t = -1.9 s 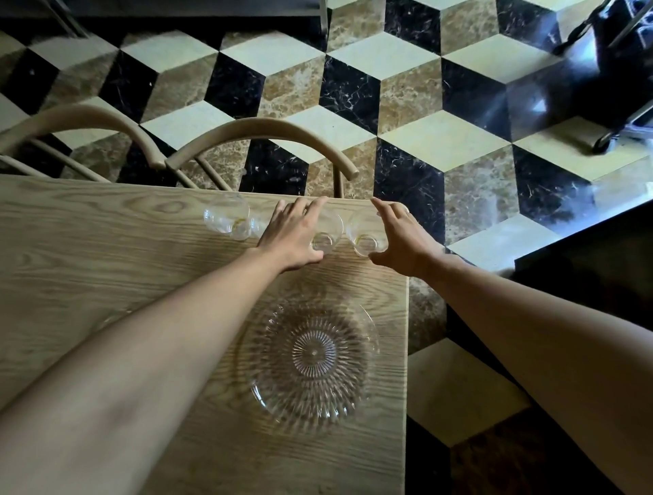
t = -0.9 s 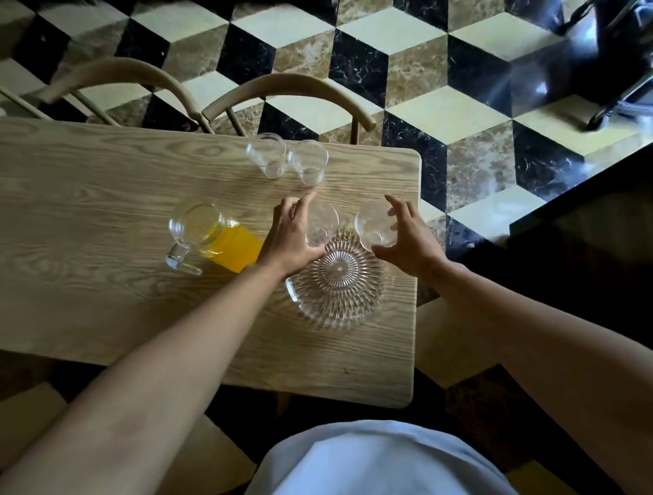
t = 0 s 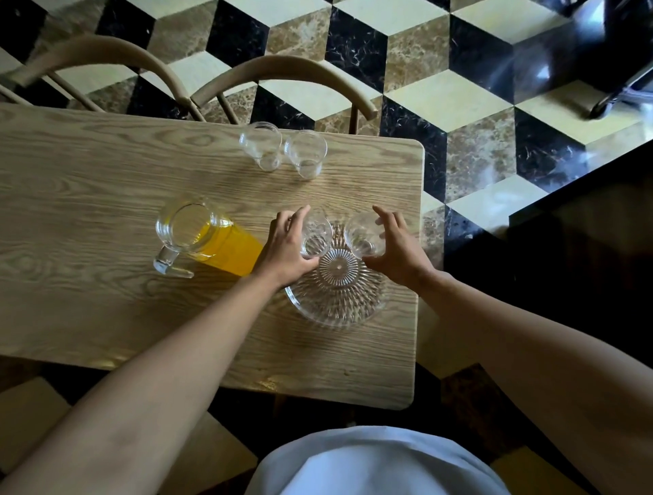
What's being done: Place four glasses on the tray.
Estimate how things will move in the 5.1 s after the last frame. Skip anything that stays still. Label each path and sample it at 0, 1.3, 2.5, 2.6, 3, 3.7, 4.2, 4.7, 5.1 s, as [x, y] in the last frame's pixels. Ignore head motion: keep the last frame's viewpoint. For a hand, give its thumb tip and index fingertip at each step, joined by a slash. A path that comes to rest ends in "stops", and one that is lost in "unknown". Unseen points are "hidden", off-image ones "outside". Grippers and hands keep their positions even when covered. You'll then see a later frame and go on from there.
clear drinking glass: [262, 146] [262, 146] [262, 146] [262, 146] [262, 146] [262, 146] [263, 143] [266, 142] [271, 131]
left hand: [317, 260]/[306, 207] [321, 268]/[312, 211] [342, 234]/[306, 176] [342, 221]/[305, 164] [318, 167]/[272, 115] [248, 141]/[222, 81] [258, 170]/[253, 113] [262, 166]/[265, 114] [265, 155]/[270, 98]
right hand: [362, 261]/[376, 207] [356, 272]/[370, 215] [356, 255]/[378, 188] [355, 242]/[377, 177] [335, 198]/[347, 130] [292, 170]/[309, 110] [293, 171]/[307, 110] [299, 174]/[302, 115] [302, 166]/[310, 102]

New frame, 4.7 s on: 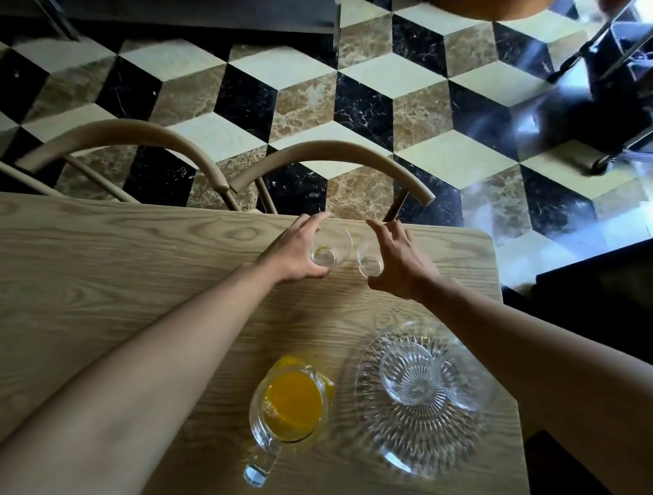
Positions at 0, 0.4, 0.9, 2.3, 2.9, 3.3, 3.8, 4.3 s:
clear drinking glass: [329, 245] [345, 241] [389, 226] [423, 493] [413, 459] [411, 450] [411, 437] [410, 432]
clear drinking glass: [373, 255] [389, 252] [462, 250] [499, 489] [471, 461] [470, 452] [466, 440] [466, 435]
left hand: [326, 274]/[326, 214] [338, 268]/[343, 204] [384, 267]/[386, 166] outside/[399, 448] outside/[391, 415] [417, 490]/[391, 409] [418, 479]/[390, 399] [418, 474]/[389, 392]
right hand: [370, 283]/[372, 217] [382, 279]/[391, 210] [451, 289]/[478, 192] outside/[504, 437] outside/[487, 421] [454, 482]/[480, 408] [448, 470]/[475, 398] [447, 462]/[479, 392]

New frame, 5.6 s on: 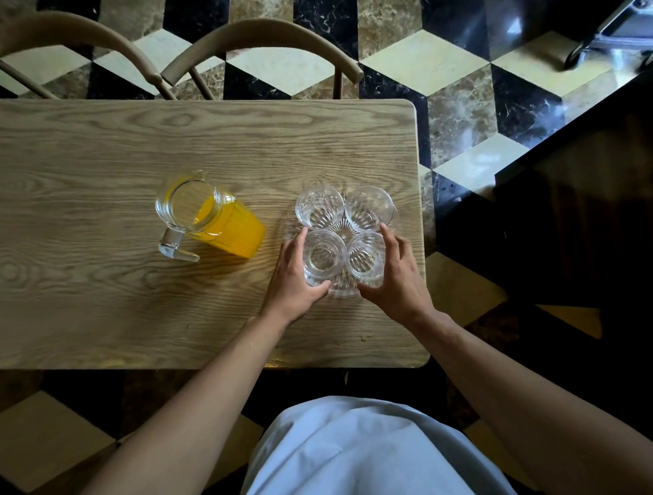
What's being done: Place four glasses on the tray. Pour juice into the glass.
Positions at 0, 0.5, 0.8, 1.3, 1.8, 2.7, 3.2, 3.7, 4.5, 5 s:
glass pitcher of orange juice: [211, 215] [211, 215] [211, 215] [211, 215] [211, 215] [211, 215] [211, 215] [211, 215] [226, 213] [246, 212]
left hand: [329, 284]/[303, 228] [325, 283]/[300, 230] [326, 286]/[302, 232] [326, 282]/[303, 229] [318, 281]/[299, 227] [336, 290]/[290, 238] [315, 317]/[252, 275] [213, 306]/[166, 275] [204, 264]/[190, 199] [215, 244]/[222, 202]
right hand: [357, 286]/[385, 225] [357, 281]/[382, 222] [355, 282]/[380, 222] [357, 282]/[382, 223] [357, 285]/[386, 222] [366, 300]/[403, 233] [342, 307]/[366, 231] [256, 294]/[261, 246] [181, 265]/[180, 243] [178, 257]/[180, 241]

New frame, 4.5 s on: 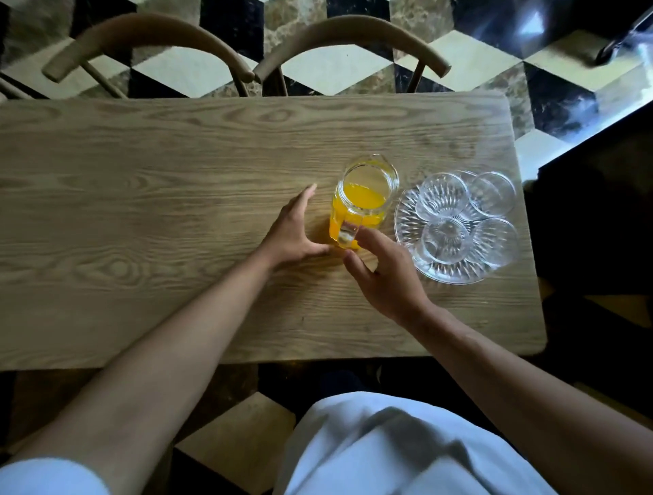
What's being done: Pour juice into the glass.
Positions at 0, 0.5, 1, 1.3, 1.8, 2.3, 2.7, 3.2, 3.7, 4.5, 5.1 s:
glass pitcher of orange juice: [362, 202] [365, 202] [365, 203] [366, 205] [368, 205] [368, 225] [402, 255] [469, 303] [509, 313] [535, 312] [527, 316]
left hand: [334, 255]/[312, 191] [351, 234]/[339, 194] [340, 236]/[342, 212] [339, 236]/[345, 214] [345, 237]/[347, 212] [352, 270]/[346, 231] [397, 316]/[380, 270] [474, 369]/[446, 314] [519, 377]/[484, 320] [550, 368]/[504, 304] [538, 362]/[516, 317]
right hand: [348, 251]/[343, 230] [342, 244]/[338, 228] [342, 242]/[339, 234] [346, 245]/[341, 237] [354, 246]/[352, 235] [386, 259]/[374, 262] [458, 295]/[442, 307] [572, 338]/[541, 351] [632, 355]/[589, 360] [646, 325]/[623, 344] [603, 298]/[574, 313]

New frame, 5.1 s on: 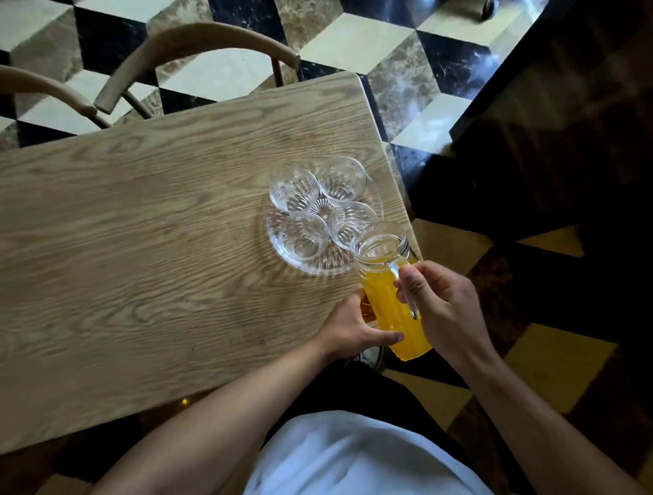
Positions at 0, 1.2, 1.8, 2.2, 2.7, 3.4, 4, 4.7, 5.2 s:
glass pitcher of orange juice: [392, 293] [398, 290] [407, 288] [410, 284] [415, 282] [416, 280] [419, 280] [416, 280] [408, 275]
left hand: [404, 336]/[388, 295] [406, 330]/[400, 297] [418, 324]/[409, 294] [425, 317]/[411, 292] [428, 314]/[417, 291] [432, 314]/[425, 298] [436, 315]/[424, 304] [429, 318]/[421, 300] [429, 313]/[410, 287]
right hand: [407, 268]/[396, 287] [385, 233]/[383, 262] [385, 222]/[384, 252] [382, 216]/[384, 247] [381, 213]/[384, 243] [380, 208]/[386, 241] [381, 207]/[387, 240] [379, 205]/[384, 236] [392, 210]/[392, 240]

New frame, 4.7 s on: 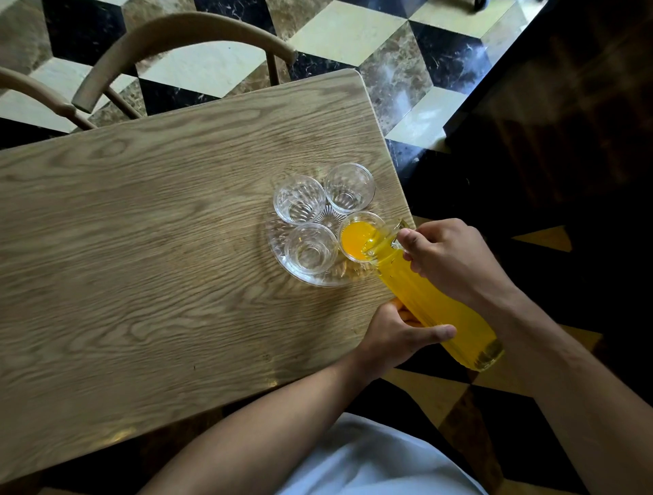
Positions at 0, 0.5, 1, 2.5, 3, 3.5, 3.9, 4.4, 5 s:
glass pitcher of orange juice: [434, 298] [425, 293] [412, 300] [382, 300] stops
left hand: [444, 334]/[434, 314] [445, 330]/[421, 300] [431, 339]/[410, 307] [408, 332]/[397, 314] stops
right hand: [397, 223]/[403, 256] [412, 229]/[414, 261] [394, 243]/[393, 270] [333, 236]/[347, 271] [329, 238]/[344, 272] [324, 233]/[339, 268] stops

